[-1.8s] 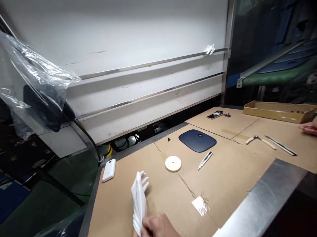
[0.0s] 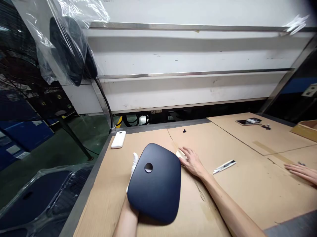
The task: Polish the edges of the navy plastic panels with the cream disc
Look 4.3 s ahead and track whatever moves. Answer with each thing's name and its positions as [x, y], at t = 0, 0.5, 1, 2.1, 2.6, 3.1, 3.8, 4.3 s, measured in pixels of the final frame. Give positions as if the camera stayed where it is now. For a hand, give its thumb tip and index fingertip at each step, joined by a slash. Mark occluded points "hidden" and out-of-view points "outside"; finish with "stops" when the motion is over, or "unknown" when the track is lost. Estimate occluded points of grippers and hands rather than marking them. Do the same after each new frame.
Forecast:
navy plastic panel: [155, 183] [160, 178] [162, 169] [162, 174] stops
cream polishing disc: [182, 156] [193, 148] [195, 148] [187, 148] [187, 148] [185, 148] [188, 147] [189, 148]
left hand: [145, 163]/[151, 164] [143, 152]/[150, 153] [143, 156]/[148, 154] [145, 157]/[150, 156] stops
right hand: [180, 156]/[178, 149] [201, 142]/[189, 140] [200, 143]/[193, 139] [194, 154]/[191, 140] [193, 145]/[190, 141] [190, 150]/[189, 141] [194, 151]/[192, 141] [194, 146]/[192, 142]

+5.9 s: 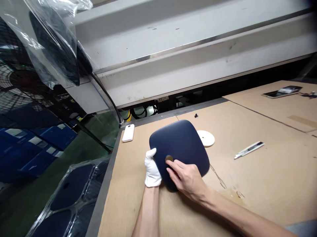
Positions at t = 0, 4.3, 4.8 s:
navy plastic panel: [179, 153] [176, 159] [181, 193]
cream polishing disc: [205, 138] [198, 136] [199, 138]
right hand: [170, 168]/[166, 162] [194, 137]/[199, 130] [195, 139]/[200, 132]

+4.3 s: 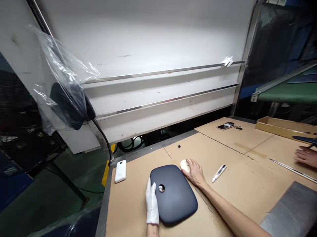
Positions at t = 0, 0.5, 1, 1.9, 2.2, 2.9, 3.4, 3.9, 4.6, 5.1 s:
navy plastic panel: [173, 193] [184, 228] [190, 226] [189, 231] [191, 226] [189, 225] [189, 224] [189, 226] [186, 221] [184, 221]
cream polishing disc: [186, 166] [187, 168] [187, 166] [205, 219] [203, 205] [189, 195] [197, 200] [205, 214] [208, 208] [194, 196]
left hand: [158, 181]/[156, 177] [166, 217]/[160, 208] [172, 219]/[165, 209] [170, 229]/[162, 208] [170, 228]/[161, 208] [171, 225]/[160, 207] [169, 223]/[160, 208] [169, 223]/[164, 213] [169, 217]/[161, 206] [168, 215]/[159, 203]
right hand: [183, 168]/[186, 160] [184, 169]/[186, 162] [184, 169]/[186, 162] [176, 206]/[177, 209] [180, 193]/[183, 198] [174, 186]/[176, 189] [183, 189]/[179, 186] [182, 198]/[174, 191] [193, 194]/[186, 186] [184, 188]/[178, 182]

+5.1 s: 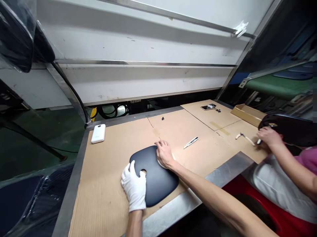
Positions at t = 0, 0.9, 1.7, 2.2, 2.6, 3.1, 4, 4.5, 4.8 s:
cream polishing disc: [166, 158] [176, 175] [175, 175] [170, 182] [167, 182] [167, 165] [166, 167] [162, 158] [162, 165]
right hand: [158, 152]/[154, 147] [159, 163]/[154, 158] [161, 165]/[155, 158] [159, 169]/[151, 162] [158, 170]/[150, 162] [160, 160]/[154, 152] [150, 157]/[146, 148] [153, 154]/[148, 148] [154, 156]/[148, 149]

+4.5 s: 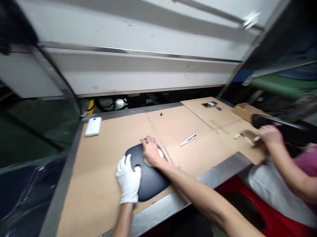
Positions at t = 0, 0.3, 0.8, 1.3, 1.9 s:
cream polishing disc: [157, 155] [156, 163] [155, 154] [165, 155] [163, 161]
right hand: [148, 152]/[144, 145] [149, 153]/[143, 146] [149, 147]/[145, 140] [155, 145]/[151, 138] [157, 149]/[153, 144]

